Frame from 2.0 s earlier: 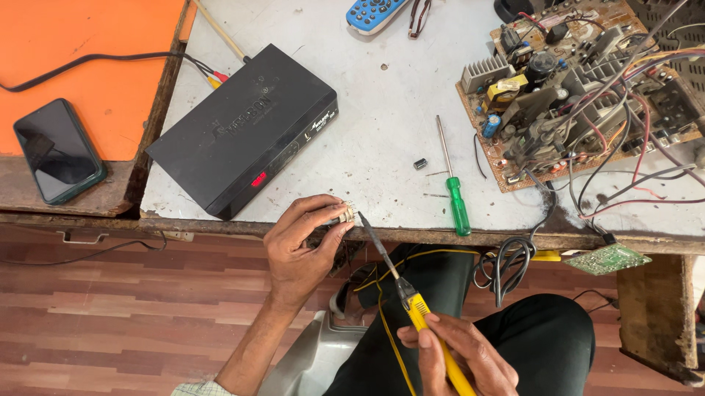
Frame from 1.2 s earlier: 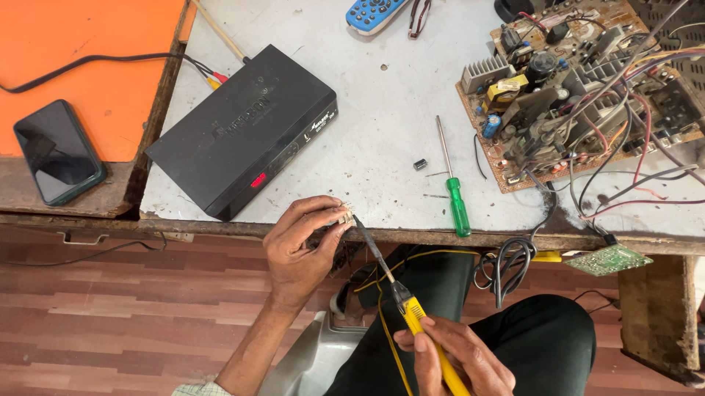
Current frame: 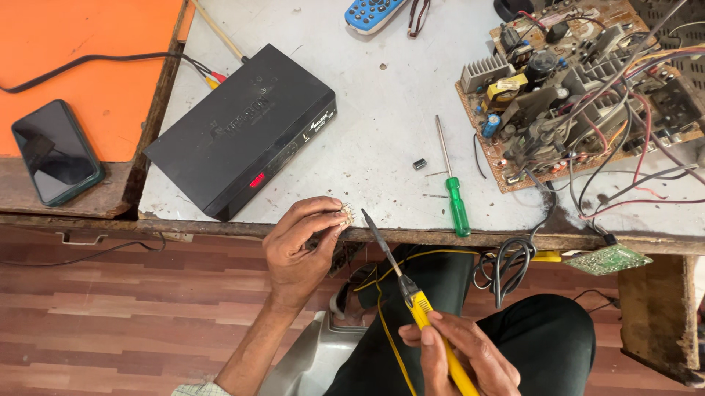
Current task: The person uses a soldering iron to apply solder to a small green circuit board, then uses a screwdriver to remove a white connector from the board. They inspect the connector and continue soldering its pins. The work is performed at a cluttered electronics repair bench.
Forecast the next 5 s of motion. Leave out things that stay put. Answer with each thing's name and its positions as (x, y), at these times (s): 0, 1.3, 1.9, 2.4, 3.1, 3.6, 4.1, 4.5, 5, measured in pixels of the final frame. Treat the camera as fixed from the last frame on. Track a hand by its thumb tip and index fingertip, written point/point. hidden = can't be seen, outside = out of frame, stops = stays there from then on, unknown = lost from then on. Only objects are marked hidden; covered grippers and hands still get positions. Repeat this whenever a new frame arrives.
left hand: (346, 225)/(345, 217) (347, 228)/(348, 223) (367, 234)/(350, 216) stops
right hand: (429, 322)/(434, 318) (427, 326)/(430, 320) (444, 323)/(447, 316) (438, 328)/(440, 322) (436, 327)/(440, 321) (432, 326)/(436, 321) stops

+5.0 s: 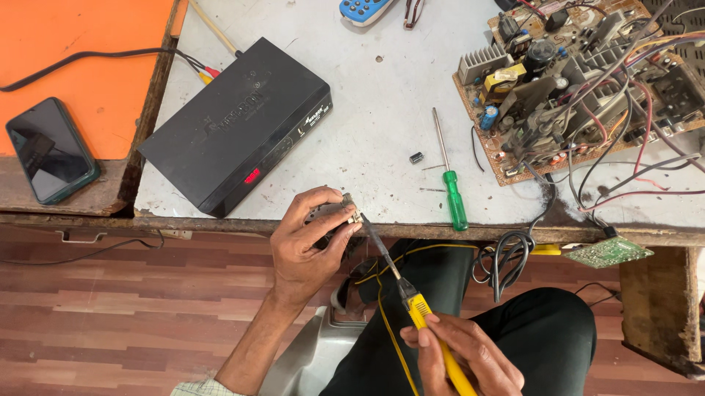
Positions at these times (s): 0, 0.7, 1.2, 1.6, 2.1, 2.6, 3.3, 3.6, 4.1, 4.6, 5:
yellow soldering iron: (416, 306) (418, 304) (422, 302) (431, 303) (422, 308) (288, 311) (238, 260) (223, 245) stops
white round socket connector: (350, 212) (351, 213) (351, 213) (339, 207) (335, 208) (114, 218) (214, 239) (293, 245) (510, 329) (666, 370) (661, 367)
small green and brown circuit board: (608, 253) (608, 253) (608, 253) (608, 253) (608, 253) (608, 253) (608, 253) (608, 253) (608, 253) (608, 253) (648, 260)
left hand: (359, 227)/(356, 210) (359, 226)/(358, 211) (359, 225)/(357, 209) (346, 225)/(335, 203) (335, 225)/(323, 204) (85, 246)/(100, 213) (193, 252)/(199, 233) (280, 250)/(279, 226) (484, 302)/(498, 306) (636, 329)/(635, 292) (598, 275)/(648, 239)
right hand: (428, 322)/(434, 317) (429, 323)/(433, 316) (430, 320)/(436, 315) (442, 322)/(447, 318) (436, 328)/(440, 322) (281, 319)/(282, 308) (229, 278)/(224, 257) (299, 307)/(313, 271) (501, 346)/(546, 322) (643, 376)/(704, 368) (654, 382)/(684, 360)

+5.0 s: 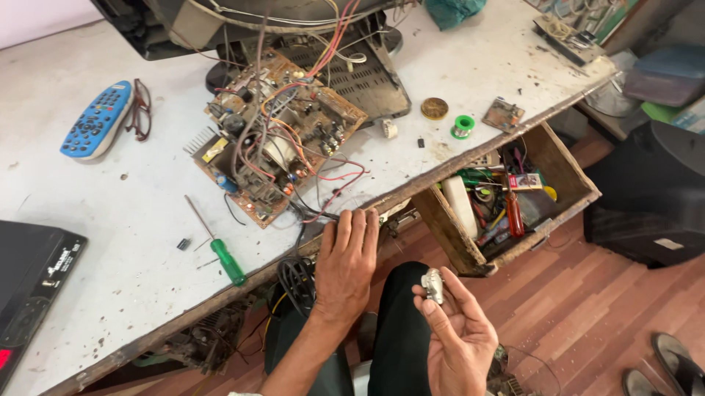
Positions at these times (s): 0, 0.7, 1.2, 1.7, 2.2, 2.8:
white round socket connector: (433, 286) (363, 277) (307, 271) (293, 273) (289, 271) (280, 270)
small green and brown circuit board: (380, 220) (267, 273) (258, 278) (260, 287) (270, 284) (272, 282)
left hand: (364, 248)/(369, 207) (265, 304)/(269, 228) (240, 315)/(254, 229) (262, 327)/(264, 236) (277, 329)/(265, 237) (279, 330)/(267, 236)
right hand: (430, 301)/(444, 271) (362, 306)/(375, 258) (319, 289)/(322, 253) (303, 283)/(304, 251) (302, 284)/(303, 257) (294, 282)/(292, 257)

